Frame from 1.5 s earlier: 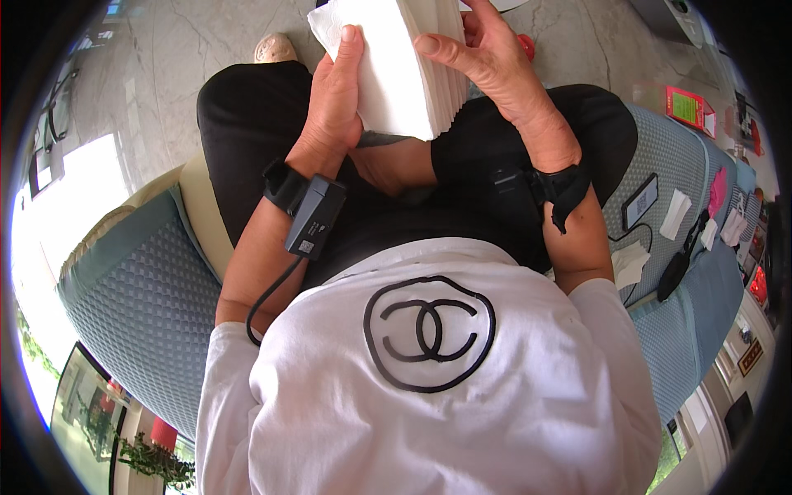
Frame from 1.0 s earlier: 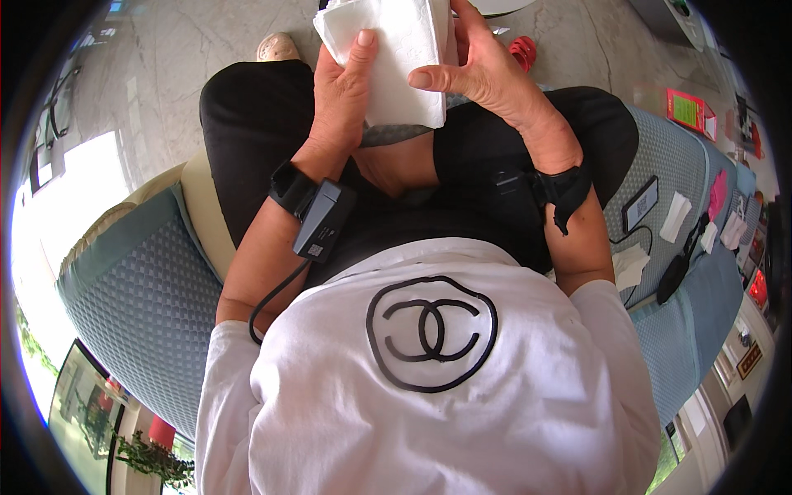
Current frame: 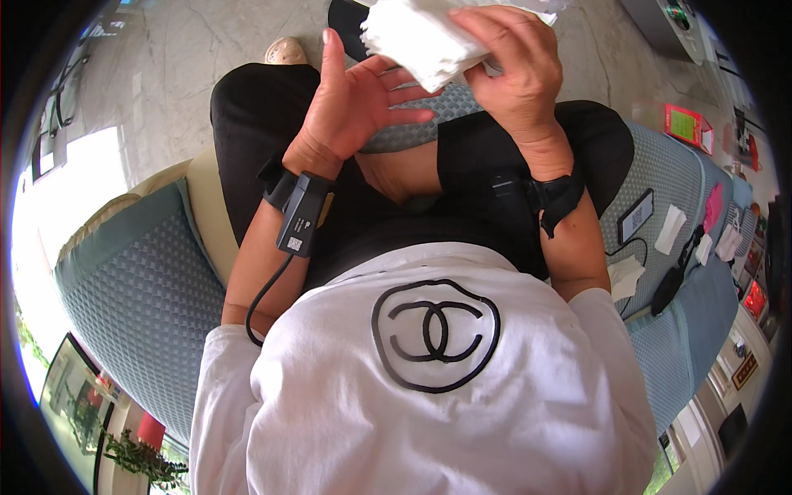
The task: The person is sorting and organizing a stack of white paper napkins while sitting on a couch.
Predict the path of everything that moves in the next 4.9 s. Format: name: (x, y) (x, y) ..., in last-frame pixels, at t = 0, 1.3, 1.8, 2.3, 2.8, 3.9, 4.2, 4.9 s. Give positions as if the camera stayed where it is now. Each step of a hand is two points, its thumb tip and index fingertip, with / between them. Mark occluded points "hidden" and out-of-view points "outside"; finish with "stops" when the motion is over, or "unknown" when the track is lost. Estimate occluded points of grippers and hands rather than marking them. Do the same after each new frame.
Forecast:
stack of white paper napkins: (427, 40) (422, 55) (410, 21) outside outside outside outside outside
left hand: (330, 29)/(412, 50) (360, 44)/(380, 26) outside outside (425, 12)/outside (425, 11)/outside (416, 7)/outside (413, 3)/outside
right hand: (472, 42)/(469, 9) (501, 19)/outside (456, 33)/outside outside outside outside outside outside

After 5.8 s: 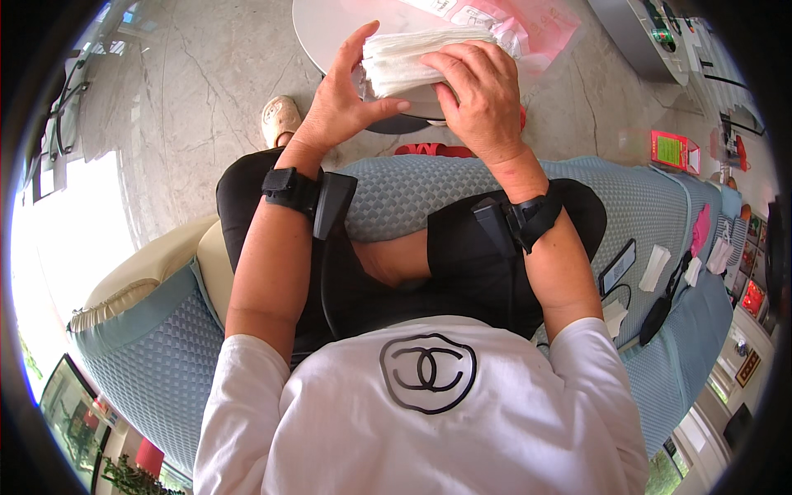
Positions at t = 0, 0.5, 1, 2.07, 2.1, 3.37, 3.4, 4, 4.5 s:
left hand: (412, 106)/(378, 21) (375, 58)/(382, 32) (370, 51)/(384, 35) (365, 46)/(371, 40) (365, 45)/(371, 39) (379, 53)/(379, 40) (384, 55)/(382, 41) (390, 57)/(387, 42) (370, 45)/(381, 42)
right hand: (443, 75)/(433, 56) (443, 76)/(433, 48) (443, 78)/(432, 47) (449, 75)/(433, 55) (450, 76)/(433, 54) (448, 76)/(434, 58) (448, 76)/(434, 57) (443, 78)/(422, 42) (442, 79)/(422, 53)

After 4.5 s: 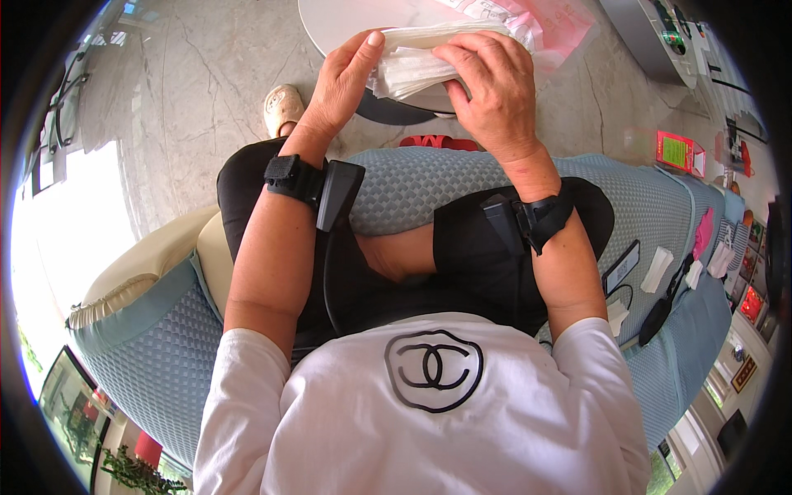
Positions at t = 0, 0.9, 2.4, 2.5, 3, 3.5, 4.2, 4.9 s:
left hand: (380, 35)/(390, 31) (385, 40)/(403, 40) (390, 41)/(397, 36) (387, 40)/(395, 36) (404, 47)/(406, 37) (393, 42)/(400, 37) (380, 36)/(391, 32) (380, 33)/(388, 33)
right hand: (455, 72)/(435, 45) (447, 77)/(420, 55) (455, 75)/(443, 44) (457, 74)/(445, 47) (458, 78)/(445, 47) (456, 77)/(443, 38) (456, 74)/(443, 38) (459, 77)/(444, 51)

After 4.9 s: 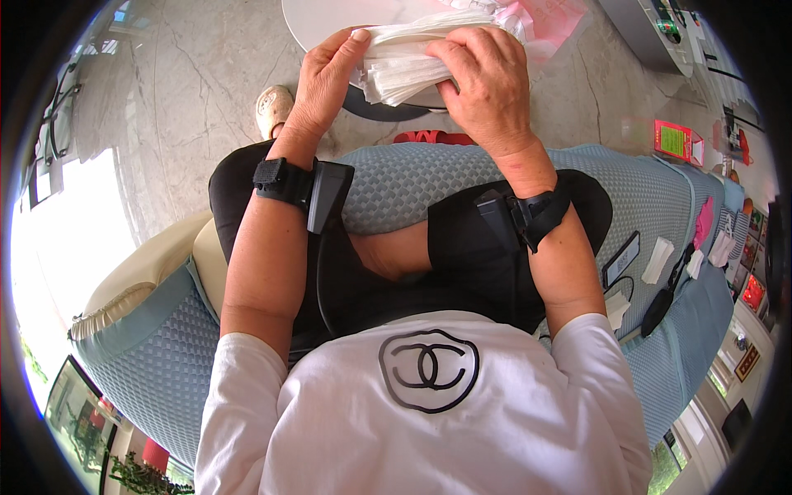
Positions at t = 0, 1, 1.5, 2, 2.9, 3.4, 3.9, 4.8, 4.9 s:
stack of white paper napkins: (416, 53) (412, 54) (413, 54) (413, 53) (413, 40) (395, 23) (328, 15) (336, 74) (346, 86)
second stack of white paper napkins: hidden hidden hidden hidden (402, 80) (411, 82) (469, 55) stops
left hand: (364, 30)/(374, 29) (362, 30)/(374, 31) (365, 31)/(375, 31) (364, 31)/(372, 29) (378, 39)/(381, 27) (346, 23)/(359, 19) (263, 28)/(288, 11) (266, 88)/(302, 62) (274, 95)/(311, 71)
right hand: (448, 71)/(430, 45) (439, 74)/(415, 39) (439, 75)/(419, 46) (442, 72)/(424, 49) (444, 74)/(424, 43) (448, 65)/(431, 50) (479, 46)/(490, 33) (458, 48)/(478, 4) (470, 43)/(437, 34)

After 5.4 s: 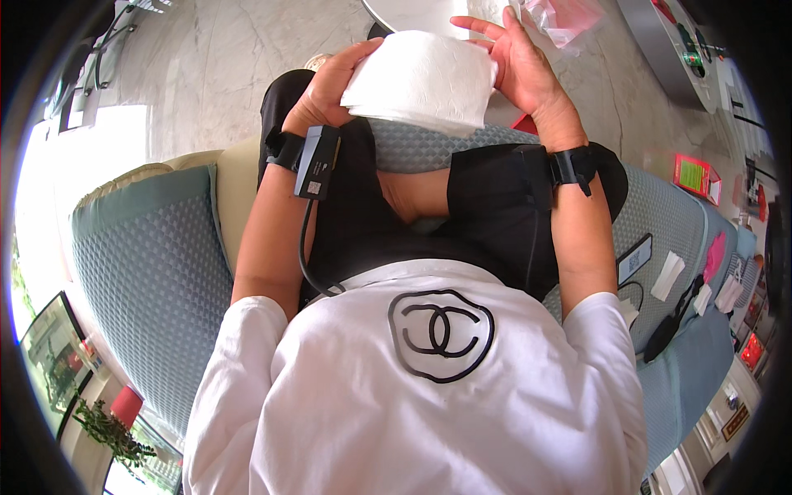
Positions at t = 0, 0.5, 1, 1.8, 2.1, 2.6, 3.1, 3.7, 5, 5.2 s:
stack of white paper napkins: (421, 80) (429, 47) (421, 63) (435, 3) (426, 0) (426, 23) (442, 17) outside (403, 35) (412, 29)
left hand: (371, 33)/(399, 45) (336, 18)/(407, 20) (373, 38)/(397, 34) (407, 9)/outside (408, 12)/outside (420, 19)/outside (419, 21)/outside (398, 24)/outside (361, 25)/(354, 12) (378, 21)/(371, 6)
right hand: (496, 15)/(451, 21) (454, 49)/(442, 38) (438, 46)/(424, 40) (449, 12)/outside (457, 14)/(463, 2) (446, 18)/outside (450, 23)/(449, 1) (450, 14)/outside (434, 53)/(435, 23) (441, 45)/(446, 26)

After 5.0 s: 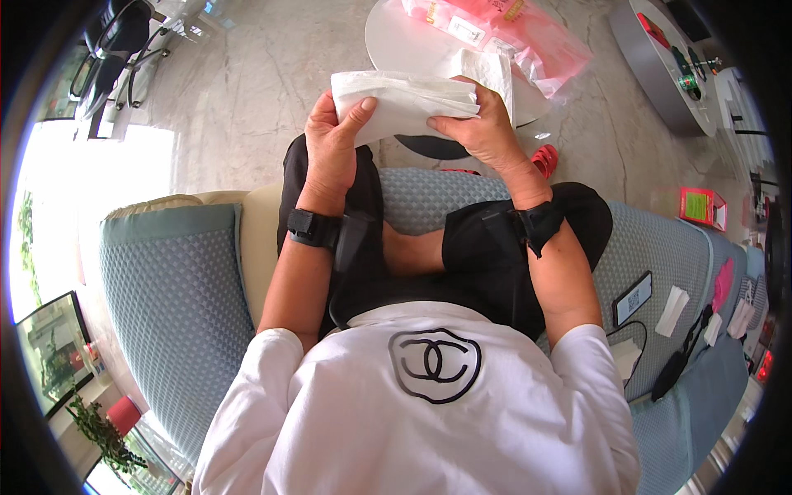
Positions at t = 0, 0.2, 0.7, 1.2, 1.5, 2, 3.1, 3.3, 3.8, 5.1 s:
stack of white paper napkins: (403, 101) (413, 95) (416, 78) (420, 69) (410, 66) (405, 89) (383, 137) (393, 133) (402, 120) (402, 141)
single white paper napkin: hidden hidden hidden hidden hidden hidden (459, 79) (464, 83) (445, 135) (444, 132)
left hand: (368, 94)/(363, 80) (383, 88)/(378, 73) (391, 70)/(391, 42) (378, 72)/(358, 55) (359, 69)/(391, 69) (378, 76)/(401, 71) (385, 125)/(397, 123) (389, 120)/(404, 120) (378, 108)/(410, 100) (393, 122)/(416, 119)
right hand: (430, 117)/(432, 88) (437, 109)/(443, 90) (441, 90)/(446, 73) (446, 87)/(453, 76) (441, 91)/(447, 77) (424, 107)/(429, 92) (459, 95)/(459, 90) (461, 93)/(463, 89) (431, 127)/(432, 119) (439, 118)/(444, 113)

